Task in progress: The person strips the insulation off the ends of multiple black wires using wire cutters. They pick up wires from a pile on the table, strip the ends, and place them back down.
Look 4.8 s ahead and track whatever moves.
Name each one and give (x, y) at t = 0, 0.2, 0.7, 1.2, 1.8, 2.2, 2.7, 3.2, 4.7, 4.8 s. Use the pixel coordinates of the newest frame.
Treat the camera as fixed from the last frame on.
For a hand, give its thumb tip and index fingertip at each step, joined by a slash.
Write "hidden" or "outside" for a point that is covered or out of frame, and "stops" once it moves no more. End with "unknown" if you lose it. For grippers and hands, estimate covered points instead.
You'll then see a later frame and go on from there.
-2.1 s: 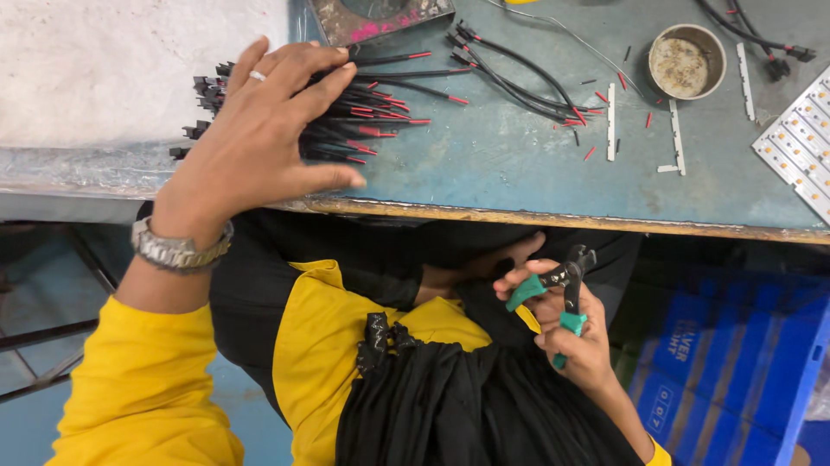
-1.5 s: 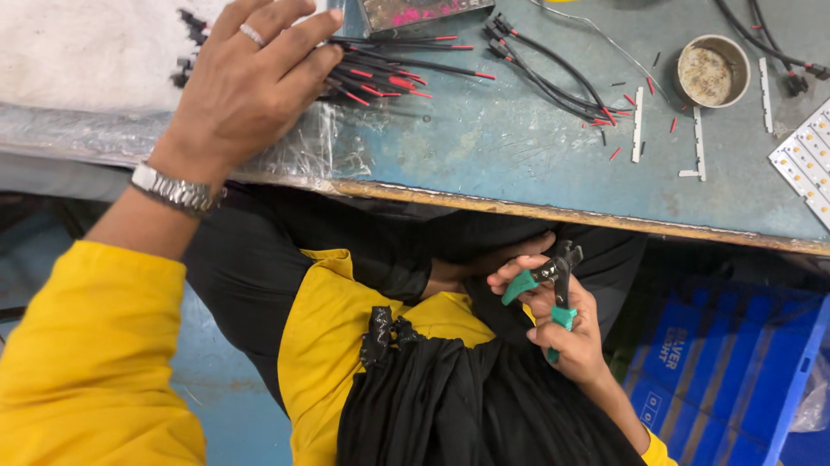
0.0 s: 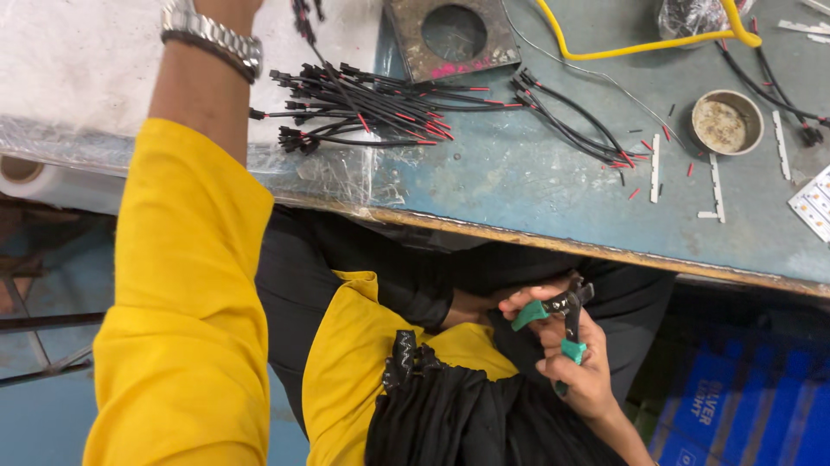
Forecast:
green-handled wire cutters: (563, 313) (563, 307) (599, 318) (583, 331) (560, 352) (557, 353) (552, 354) (549, 323) (524, 328) (524, 328)
small bunch of black wires: hidden hidden (479, 245) (485, 286) (483, 295) (482, 295) (473, 303) (466, 288) (480, 291) (480, 292)
right hand: (548, 368)/(534, 292) (548, 365)/(533, 290) (569, 368)/(565, 293) (555, 377)/(551, 308) (543, 382)/(530, 322) (539, 383)/(527, 321) (538, 391)/(525, 331) (538, 380)/(520, 311) (520, 360)/(509, 307) (519, 359)/(507, 310)

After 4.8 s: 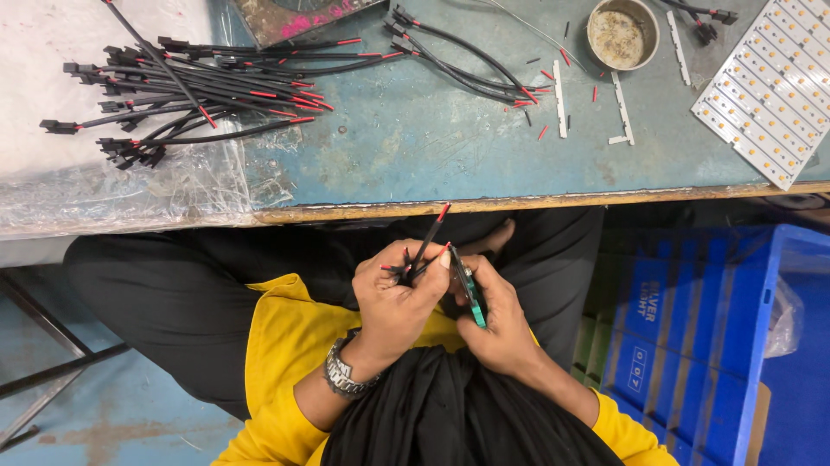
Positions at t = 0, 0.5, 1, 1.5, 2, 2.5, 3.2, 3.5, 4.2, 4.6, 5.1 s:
green-handled wire cutters: (468, 285) (469, 283) (616, 280) (496, 299) (475, 310) (479, 313) (487, 313) (489, 314) (654, 270) (568, 269) (510, 299)
small bunch of black wires: (414, 261) (413, 265) (370, 292) (392, 268) (426, 291) (442, 315) (447, 322) (448, 323) (418, 301) (407, 279) (405, 273)
left hand: (443, 259)/(441, 253) (447, 259)/(445, 251) (425, 285)/(424, 286) (427, 264)/(428, 264) (441, 281)/(439, 264) (428, 308)/(444, 272) (426, 319)/(447, 277) (429, 317)/(448, 278) (437, 299)/(434, 297) (444, 287)/(445, 282) (437, 274)/(435, 272)
right hand: (469, 317)/(448, 271) (468, 316)/(455, 281) (538, 342)/(549, 293) (499, 358)/(467, 296) (489, 362)/(447, 307) (489, 360)/(448, 303) (492, 347)/(469, 313) (490, 344)/(475, 315) (635, 305)/(658, 257) (553, 319)/(553, 258) (515, 357)/(481, 298)

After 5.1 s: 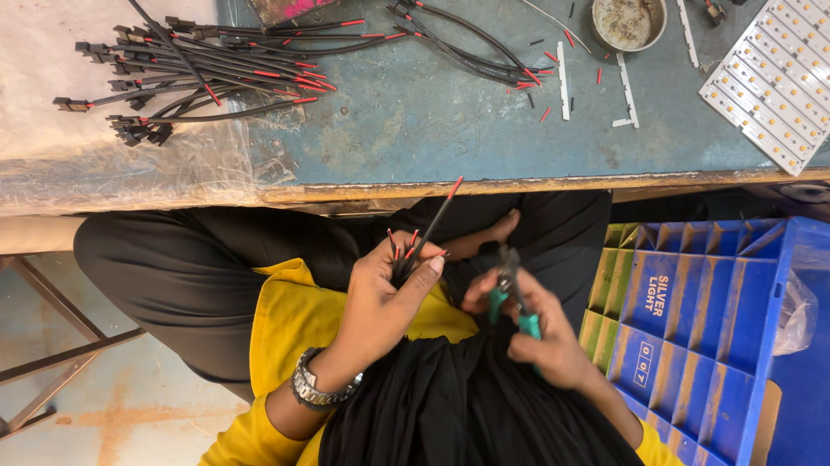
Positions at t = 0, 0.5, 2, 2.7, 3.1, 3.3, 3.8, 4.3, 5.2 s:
green-handled wire cutters: (511, 290) (475, 303) (485, 303) (485, 304) (485, 301) (485, 301) (492, 303) (586, 274) (498, 302)
small bunch of black wires: (406, 261) (422, 264) (435, 276) (429, 278) (427, 278) (428, 278) (435, 287) (403, 277) (428, 262)
left hand: (438, 263)/(436, 262) (442, 266)/(435, 267) (452, 284)/(454, 266) (450, 276)/(448, 266) (451, 274)/(447, 267) (450, 274)/(448, 268) (447, 282)/(447, 276) (438, 277)/(438, 283) (436, 267)/(434, 241)
right hand: (514, 348)/(482, 288) (490, 353)/(446, 301) (500, 355)/(450, 295) (497, 351)/(460, 307) (498, 346)/(464, 306) (493, 343)/(465, 307) (505, 344)/(487, 304) (568, 322)/(565, 259) (510, 351)/(470, 288)

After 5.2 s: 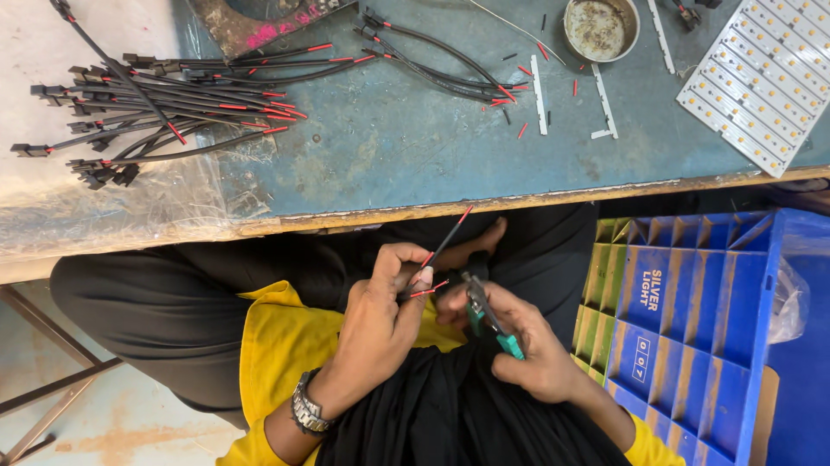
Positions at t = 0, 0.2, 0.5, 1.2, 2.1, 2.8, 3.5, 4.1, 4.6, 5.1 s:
green-handled wire cutters: (488, 316) (506, 305) (504, 304) (521, 298) (466, 311) (467, 310) (464, 316) (466, 317) (548, 330) (509, 312)
small bunch of black wires: (415, 278) (417, 281) (422, 283) (440, 282) (423, 283) (419, 297) (403, 300) (401, 306) (383, 330) (386, 294)
left hand: (423, 284)/(419, 258) (428, 283)/(423, 261) (433, 276)/(425, 258) (452, 267)/(442, 257) (439, 266)/(432, 257) (444, 278)/(439, 266) (434, 283)/(432, 275) (437, 286)/(433, 278) (409, 293)/(408, 290) (420, 274)/(417, 267)
right hand: (502, 365)/(459, 302) (506, 362)/(474, 291) (506, 360)/(474, 291) (517, 355)/(491, 282) (477, 366)/(436, 306) (472, 359)/(442, 297) (465, 348)/(450, 303) (467, 350)/(453, 311) (528, 330)/(532, 277) (514, 365)/(483, 307)

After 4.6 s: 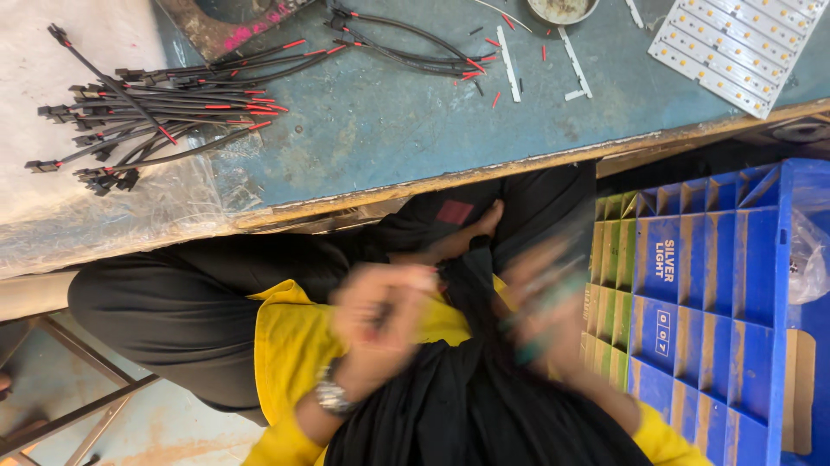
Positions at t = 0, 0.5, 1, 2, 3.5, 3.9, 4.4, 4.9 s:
green-handled wire cutters: (547, 298) (509, 285) (482, 297) (489, 297) (700, 243) (596, 235) (552, 262) (484, 298)
small bunch of black wires: (384, 311) (384, 277) (426, 287) (434, 299) (406, 287) (403, 273) (407, 281) (427, 298)
left hand: (406, 274)/(405, 270) (416, 254)/(413, 249) (442, 262)/(430, 251) (449, 273)/(442, 262) (422, 267)/(423, 265) (432, 260)/(436, 262) (437, 262)/(437, 259) (443, 267)/(433, 259)
right hand: (528, 300)/(526, 247) (518, 337)/(483, 284) (505, 349)/(460, 304) (501, 337)/(467, 284) (661, 276)/(678, 226) (575, 289)/(570, 211) (553, 315)/(518, 246) (503, 347)/(456, 300)

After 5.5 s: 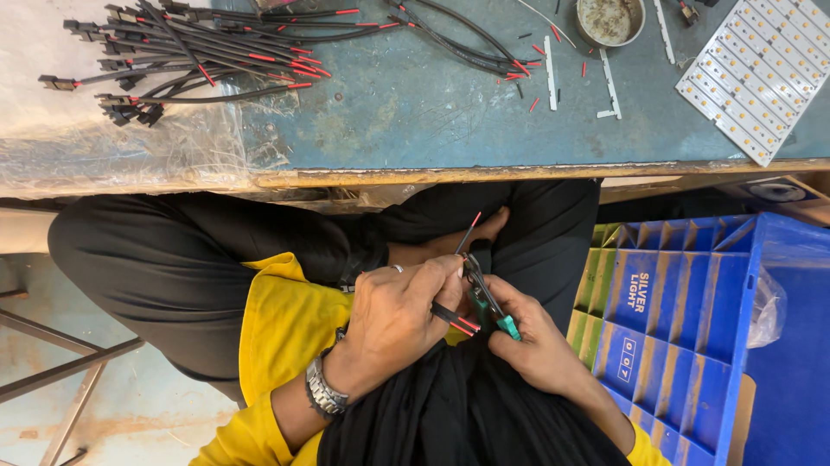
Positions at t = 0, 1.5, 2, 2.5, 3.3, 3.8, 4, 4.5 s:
green-handled wire cutters: (488, 299) (748, 294) (575, 261) (592, 242) (498, 135) (406, 59) (439, 114) (567, 183)
small bunch of black wires: (444, 298) (425, 301) (429, 281) (478, 242) (322, 216) (260, 179) (283, 207) (443, 219)
left hand: (457, 275)/(454, 257) (444, 271)/(440, 269) (457, 267)/(454, 269) (488, 256)/(486, 235) (306, 239)/(344, 264) (239, 198)/(275, 227) (266, 225)/(299, 247) (470, 240)/(444, 219)
right hand: (496, 340)/(461, 290) (720, 298)/(746, 254) (561, 309)/(553, 244) (576, 289)/(565, 226) (495, 221)/(457, 140) (406, 160)/(355, 63) (440, 196)/(395, 112) (534, 217)/(541, 165)

